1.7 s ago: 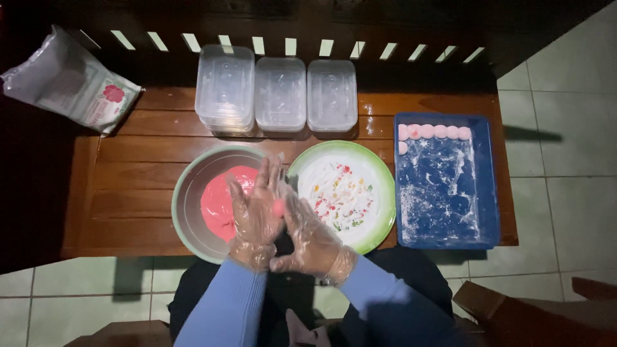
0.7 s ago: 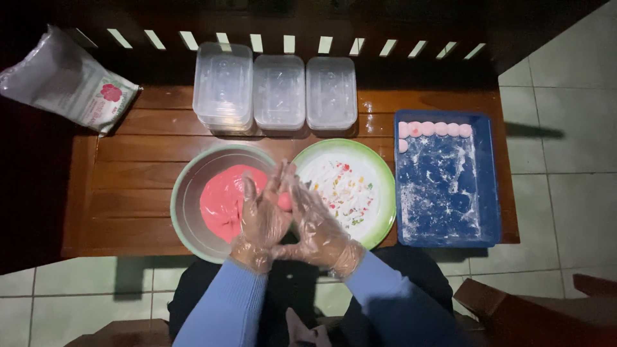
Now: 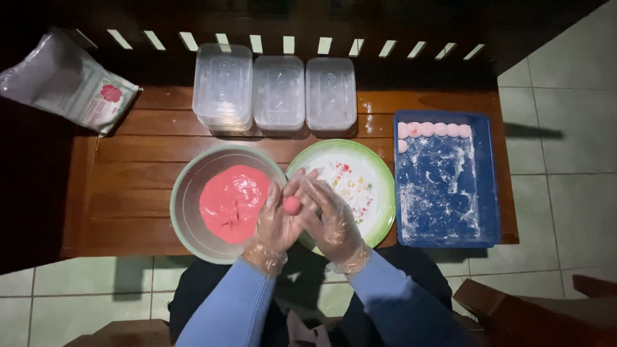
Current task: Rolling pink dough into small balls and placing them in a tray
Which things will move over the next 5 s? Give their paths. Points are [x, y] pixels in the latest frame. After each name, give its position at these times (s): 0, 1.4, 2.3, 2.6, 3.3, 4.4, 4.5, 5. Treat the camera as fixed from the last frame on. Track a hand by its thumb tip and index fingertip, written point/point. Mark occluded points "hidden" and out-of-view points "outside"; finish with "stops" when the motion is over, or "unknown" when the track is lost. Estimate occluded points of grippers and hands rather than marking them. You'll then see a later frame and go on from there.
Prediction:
small pink dough ball: [291, 204] [321, 191] [330, 235] [322, 222] hidden [331, 201] stops
left hand: [273, 181]/[304, 165] [250, 178]/[261, 165] [243, 182]/[254, 169] [246, 181]/[259, 170] stops
right hand: [296, 213]/[286, 185] [338, 185]/[334, 172] [337, 229]/[340, 215] [328, 225]/[324, 210] [309, 226]/[311, 223] [333, 200]/[329, 190] [326, 205]/[321, 193] [319, 211]/[316, 202]

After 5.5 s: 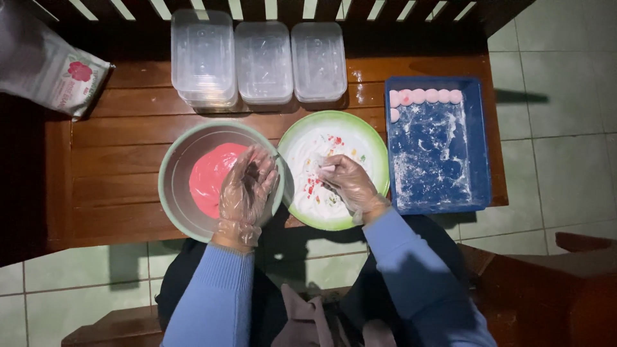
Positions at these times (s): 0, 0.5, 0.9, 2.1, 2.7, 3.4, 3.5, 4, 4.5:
small pink dough ball: [328, 168] [340, 167] [327, 177] [412, 114] [410, 114] stops
left hand: [243, 156]/[253, 145] [246, 155]/[257, 146] [247, 159]/[256, 149] [259, 150]/[264, 143] [261, 151]/[265, 146] [246, 153]/[250, 151] [233, 156]/[241, 148] [172, 185]/[160, 174] [197, 201]/[191, 187]
right hand: [321, 168]/[325, 159] [326, 168]/[330, 155] [316, 181]/[317, 174] [425, 120]/[414, 103] [415, 125]/[411, 100] [351, 158]/[356, 148] [330, 183]/[330, 172] [246, 212]/[246, 201] [251, 196]/[248, 189]

